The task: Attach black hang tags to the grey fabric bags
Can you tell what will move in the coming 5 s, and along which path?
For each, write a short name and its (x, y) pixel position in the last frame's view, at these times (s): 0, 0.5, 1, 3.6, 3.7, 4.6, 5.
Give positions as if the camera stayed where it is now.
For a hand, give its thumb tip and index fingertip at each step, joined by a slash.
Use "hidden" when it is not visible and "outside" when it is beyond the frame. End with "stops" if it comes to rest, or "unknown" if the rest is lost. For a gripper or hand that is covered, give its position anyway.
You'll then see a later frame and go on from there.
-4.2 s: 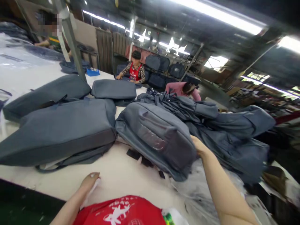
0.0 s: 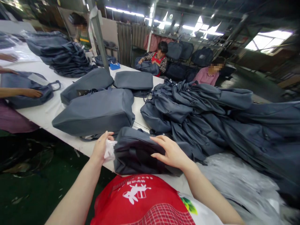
grey fabric bag: (148, 153) (156, 159) (145, 156) (144, 154) (141, 157) (142, 154) (140, 156)
white cloth: (110, 150) (143, 153) (155, 153) hidden (116, 168) (116, 166) (105, 169)
folded grey shoulder strap: (152, 141) (152, 141) (152, 141) (152, 141) (149, 140) (124, 147) (133, 156)
left hand: (110, 134)/(113, 136) (131, 138)/(136, 139) (125, 140)/(124, 130) (124, 167)/(128, 161) (123, 166)/(124, 159) (121, 167)/(123, 161) (111, 165)/(115, 166)
right hand: (154, 156)/(151, 139) (150, 148)/(147, 154) (162, 143)/(160, 149) (141, 127)/(142, 126) (142, 136)/(144, 135) (107, 150)/(107, 152) (125, 153)/(124, 155)

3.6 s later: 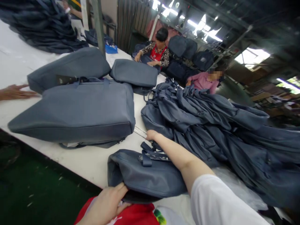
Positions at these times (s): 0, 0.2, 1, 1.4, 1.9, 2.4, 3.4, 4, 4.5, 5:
grey fabric bag: (148, 175) (145, 180) (150, 183) (147, 185) (149, 178) (148, 182) (151, 171) (150, 169) stops
white cloth: hidden (114, 206) (116, 209) (98, 217) (104, 190) (108, 173) (101, 186) (107, 169) (107, 171) (103, 164)
folded grey shoulder strap: (149, 148) (146, 147) (110, 198) (122, 188) (128, 185) hidden hidden hidden hidden hidden
left hand: (125, 201)/(130, 190) (124, 201)/(125, 187) (125, 214)/(126, 198) (109, 212)/(113, 207) (104, 171)/(106, 174) (113, 173)/(116, 170) (113, 165)/(113, 170) (112, 169)/(111, 171) (111, 170)/(112, 174) (106, 165)/(106, 164)
right hand: (144, 137)/(146, 136) (144, 148)/(146, 146) (106, 201)/(105, 195) (127, 181)/(124, 183) (132, 178)/(128, 177) (126, 177)/(124, 176) (121, 173)/(125, 174) (111, 169)/(116, 169) (110, 172)/(113, 169) (120, 180)/(121, 171)

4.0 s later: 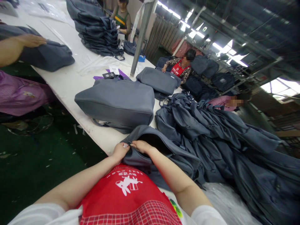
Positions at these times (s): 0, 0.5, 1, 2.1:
white cloth: (126, 146) (126, 147) (125, 139) (158, 135)
left hand: (130, 147)/(129, 148) (129, 147)/(129, 151) (128, 141)/(127, 141) (158, 133)/(163, 133)
right hand: (130, 145)/(133, 148) (128, 149)/(130, 147) (138, 153)/(137, 149) (145, 162)/(150, 159)

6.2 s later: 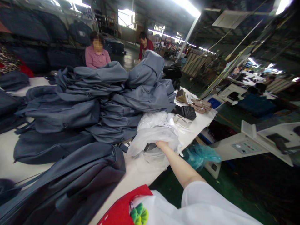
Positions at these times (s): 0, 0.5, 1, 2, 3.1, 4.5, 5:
white cloth: hidden hidden outside (89, 223) outside outside hidden
black and white hang tag set: hidden hidden (152, 143) (104, 184) (55, 222) outside hidden

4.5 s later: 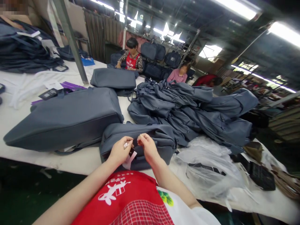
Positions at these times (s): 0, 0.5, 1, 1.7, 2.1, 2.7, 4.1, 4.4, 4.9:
white cloth: (127, 160) (103, 166) (94, 173) (91, 164) (106, 159) (126, 149) (126, 150) (127, 151) (115, 158)
black and white hang tag set: (132, 154) (112, 161) (106, 172) (99, 161) (113, 157) hidden (128, 150) (127, 151) (123, 155)
left hand: (132, 141)/(133, 141) (118, 146)/(117, 148) (117, 156)/(118, 156) (107, 144)/(107, 149) (118, 143)/(119, 148) (125, 149)/(130, 144) (128, 148)/(127, 143) (126, 149)/(128, 144) (130, 142)/(132, 143)
right hand: (139, 136)/(139, 141) (130, 136)/(130, 139) (124, 139)/(125, 142) (116, 164)/(116, 165) (141, 136)/(138, 136) (133, 144)/(127, 139) (134, 148)/(130, 144) (131, 146)/(133, 148) (135, 137)/(135, 142)

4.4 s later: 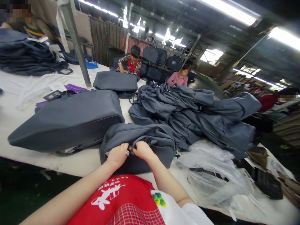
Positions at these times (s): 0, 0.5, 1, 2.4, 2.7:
white cloth: (127, 153) (115, 161) (117, 153) (120, 160) (116, 156)
left hand: (126, 151)/(128, 146) (130, 144)/(132, 145) (129, 137)/(130, 138) (131, 141)/(131, 143) (130, 139)/(132, 139)
right hand: (131, 148)/(133, 150) (135, 139)/(135, 145) (146, 143)/(145, 149) (143, 148)/(138, 148) (132, 152)/(133, 149)

